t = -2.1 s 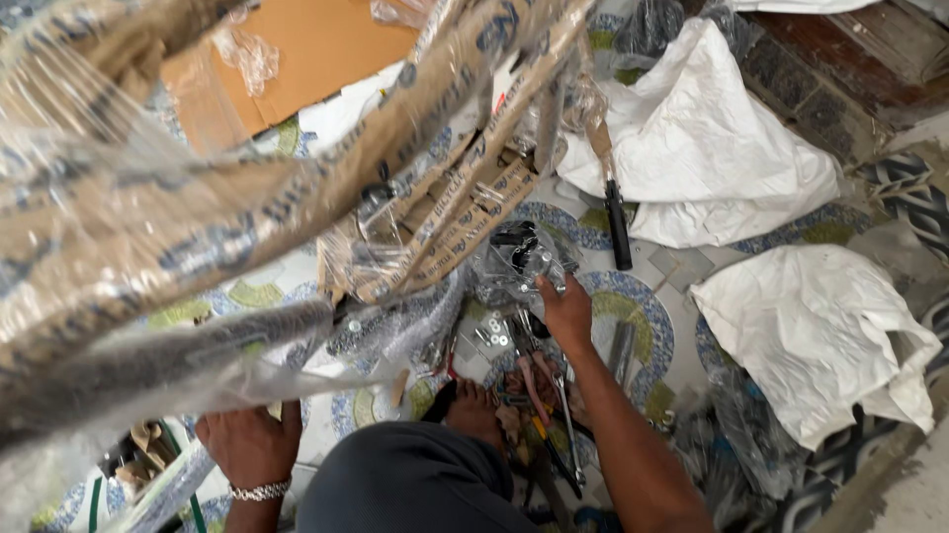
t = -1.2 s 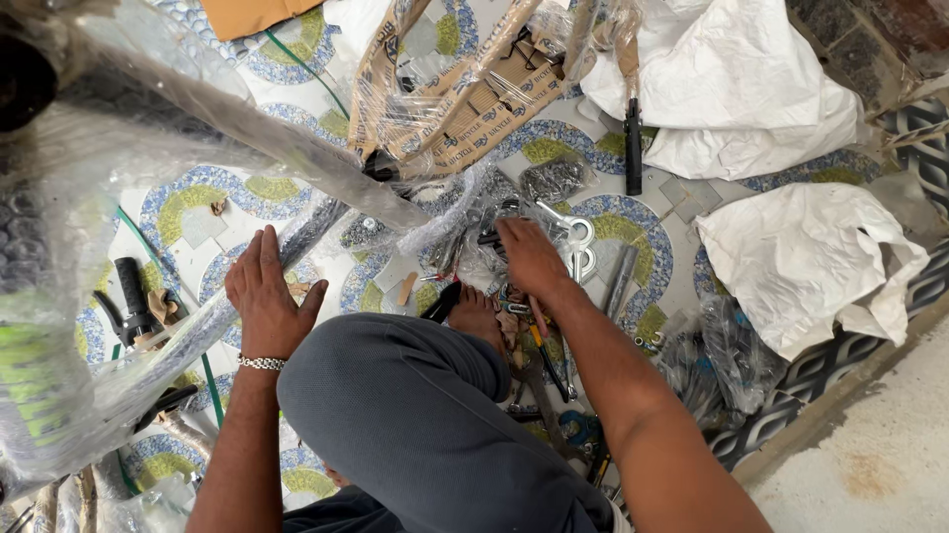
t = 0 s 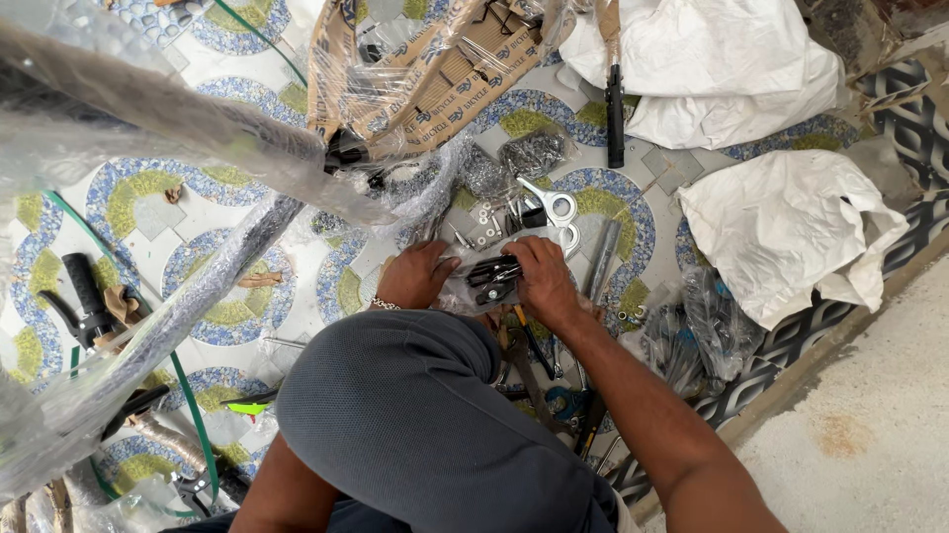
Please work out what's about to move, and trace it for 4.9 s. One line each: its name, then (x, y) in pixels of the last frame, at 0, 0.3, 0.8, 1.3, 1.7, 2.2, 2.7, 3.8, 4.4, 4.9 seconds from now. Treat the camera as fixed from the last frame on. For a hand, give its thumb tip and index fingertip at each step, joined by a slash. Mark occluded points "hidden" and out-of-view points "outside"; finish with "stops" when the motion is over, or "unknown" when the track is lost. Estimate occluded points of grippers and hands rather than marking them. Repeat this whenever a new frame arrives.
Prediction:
clear plastic bag: (482, 278) (466, 286) (457, 274) (462, 300) (475, 307) (477, 294) (490, 302) (484, 299) (494, 307) (455, 293)
black brake caliper with long bolt: (494, 275) (487, 288) (496, 257) (512, 266) (515, 258) (527, 255) (540, 230) (503, 234) (507, 231) (546, 219)
black brake caliper with coiled cable: (494, 275) (487, 288) (495, 256) (512, 257) (513, 251) (521, 251) (543, 219) (504, 232) (505, 227) (550, 216)
left hand: (454, 259)/(447, 242) (428, 262)/(421, 267) (419, 259)/(407, 235) (438, 336)/(428, 314) (419, 335)/(415, 317) (460, 302)/(455, 258) (433, 356)/(440, 321) (450, 317)/(457, 290) (446, 321)/(453, 296) (410, 351)/(417, 325)
right hand: (525, 271)/(506, 249) (526, 289)/(512, 273) (520, 277)/(524, 260) (516, 282)/(526, 272) (527, 271)/(533, 256) (535, 269)/(535, 257) (553, 245)/(546, 238) (529, 244)/(504, 244) (535, 241)/(508, 242) (545, 231)/(564, 221)

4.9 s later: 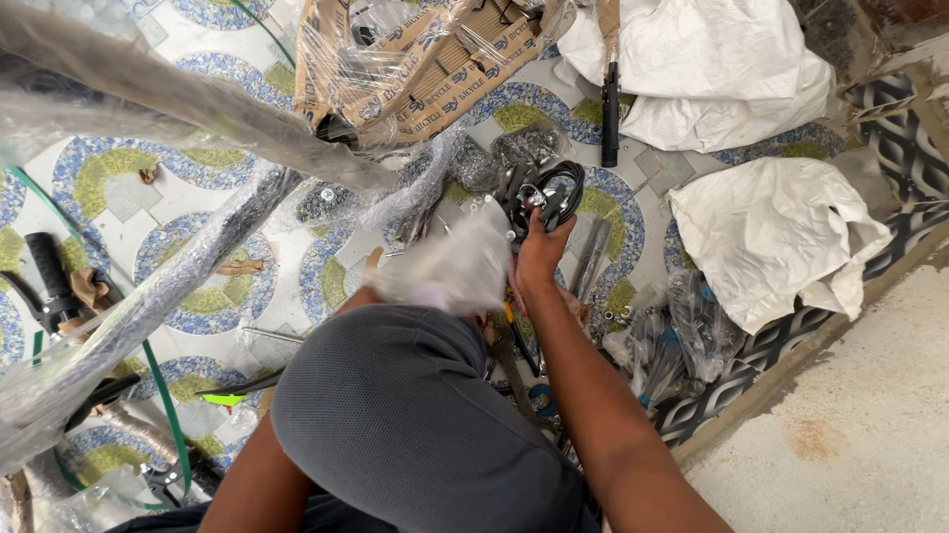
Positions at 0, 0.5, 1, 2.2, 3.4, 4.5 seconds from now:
clear plastic bag: (448, 266) (309, 287) hidden hidden hidden hidden
black brake caliper with long bolt: (540, 197) (549, 215) (551, 213) (585, 183) (129, 349) (182, 331)
black brake caliper with coiled cable: (546, 194) (555, 215) (552, 214) (536, 217) hidden hidden
small silver nut and washers: hidden hidden hidden hidden (248, 295) (279, 282)
left hand: (401, 323)/(408, 297) (283, 376)/(266, 351) (285, 359)/(257, 325) (117, 406)/(13, 389) (211, 424)/(94, 307) (219, 405)/(109, 300)
right hand: (539, 209)/(557, 200) (559, 226)/(563, 219) (559, 223)/(567, 223) (585, 196)/(583, 201) (290, 281)/(279, 320) (285, 265)/(276, 290)

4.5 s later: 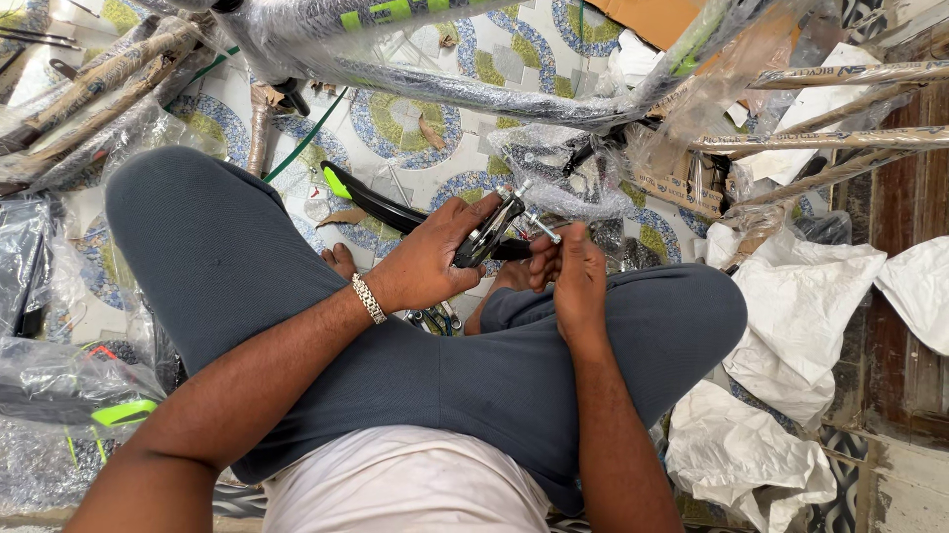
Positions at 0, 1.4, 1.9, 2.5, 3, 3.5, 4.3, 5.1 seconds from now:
black brake caliper with long bolt: (494, 228) (494, 227) (491, 228) (503, 237) (474, 207) (443, 192) (378, 181) (444, 179)
small silver nut and washers: (553, 237) (540, 231) (540, 232) (541, 244) (546, 214) hidden hidden hidden
left hand: (479, 277)/(496, 191) (478, 278)/(490, 192) (475, 278)/(490, 192) (486, 283)/(499, 199) (483, 247)/(473, 199) (422, 178)/(447, 187) (389, 187)/(395, 197) (448, 206)/(417, 148)
right hand: (573, 229)/(541, 242) (546, 235)/(550, 228) (543, 241)/(547, 222) (546, 241)/(545, 234) (554, 217)/(550, 212) (520, 211)/(514, 209) (525, 211)/(520, 204) (470, 143)/(448, 174)

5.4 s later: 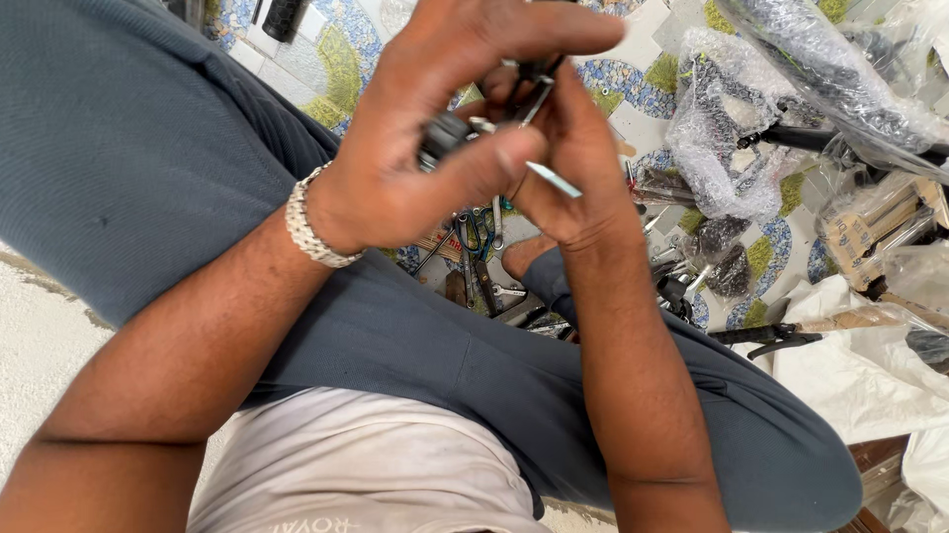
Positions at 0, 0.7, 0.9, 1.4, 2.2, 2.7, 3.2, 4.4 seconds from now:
black brake caliper with long bolt: (497, 111) (498, 83) (500, 83) (519, 105) (521, 138) (530, 110) (552, 99) (550, 137)
left hand: (518, 146)/(546, 42) (501, 50)/outside (499, 51)/outside (526, 80)/(546, 29) (488, 50)/(541, 10) (467, 19)/outside (501, 25)/outside (537, 62)/(574, 27)
right hand: (573, 55)/(509, 81) (449, 285)/(454, 270) (458, 279)/(460, 270) (473, 271)/(467, 253) (473, 284)/(475, 276) (490, 274)/(493, 261) (509, 251)/(536, 236) (484, 255)/(499, 253)

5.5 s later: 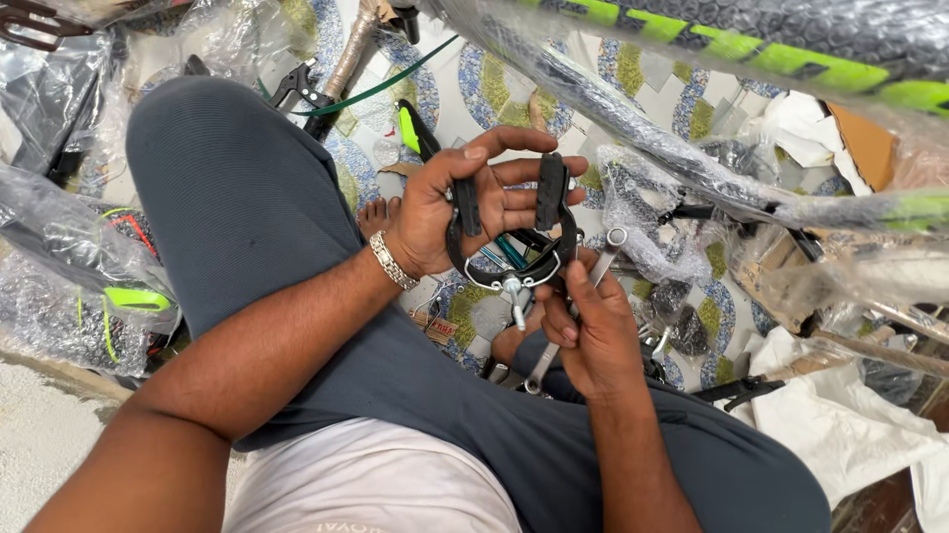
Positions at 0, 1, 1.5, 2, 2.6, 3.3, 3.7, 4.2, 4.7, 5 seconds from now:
black brake caliper with long bolt: (512, 237) (505, 188) (499, 186) (504, 192) (525, 254) (511, 286) (489, 300) (528, 254) (494, 208) (507, 209)
silver ring spanner: (575, 311) (540, 285) (466, 343) (467, 349) (488, 328) (574, 295) (570, 290) (602, 301) (535, 281) (575, 284)
left hand: (481, 147)/(546, 137) (513, 180)/(522, 97) (502, 186)/(512, 98) (502, 198)/(532, 114) (526, 230)/(586, 189) (553, 277)/(601, 263) (564, 297)/(591, 292) (559, 242)/(551, 212) (507, 168)/(485, 129) (522, 180)/(518, 143)
right hand: (590, 264)/(562, 256) (542, 281)/(542, 253) (504, 290)/(480, 292) (496, 300)/(472, 303) (492, 324)/(472, 331) (526, 314)/(557, 285) (527, 313)/(573, 289) (574, 290)/(574, 300) (542, 296)/(538, 284) (551, 280)/(551, 271)

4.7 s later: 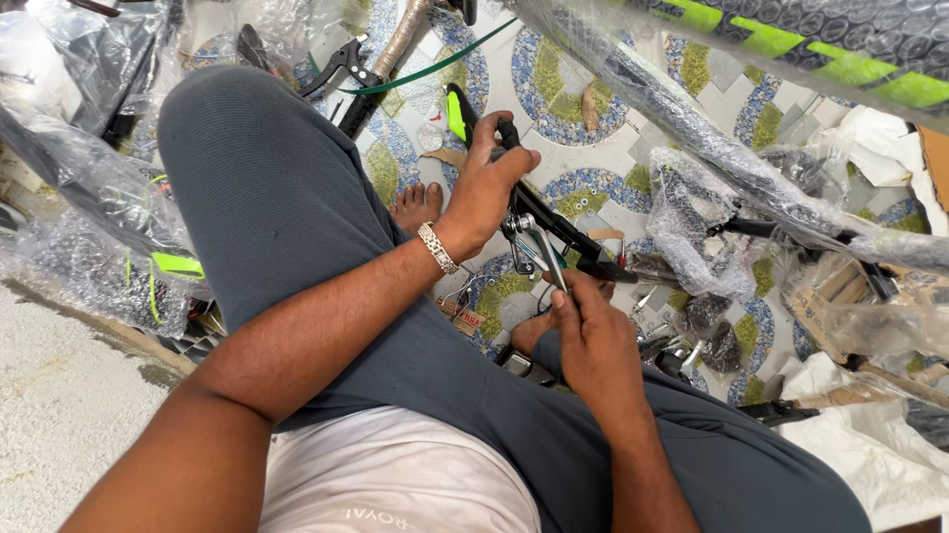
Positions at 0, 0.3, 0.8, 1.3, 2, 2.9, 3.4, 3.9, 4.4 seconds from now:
black brake caliper with long bolt: (515, 200) (529, 202) (540, 208) (540, 208) (544, 204) (551, 229) (555, 234) (553, 225) (548, 223)
silver ring spanner: (560, 281) (601, 288) (583, 281) (566, 289) (562, 283) (608, 268) (588, 281) (586, 286) (581, 302)
left hand: (533, 158)/(511, 116) (548, 173)/(545, 133) (558, 180)/(563, 131) (559, 192)/(568, 127) (566, 210)/(570, 126) (556, 200)/(594, 131) (559, 215)/(609, 149) (554, 195)/(599, 123) (550, 187)/(586, 108)
right hand: (560, 295)/(556, 282) (571, 278)/(571, 269) (558, 270)/(549, 268) (529, 272)/(534, 270) (534, 272)/(542, 272) (608, 272)/(601, 243) (567, 282)/(567, 260) (567, 291)/(555, 291) (549, 307)/(548, 293)

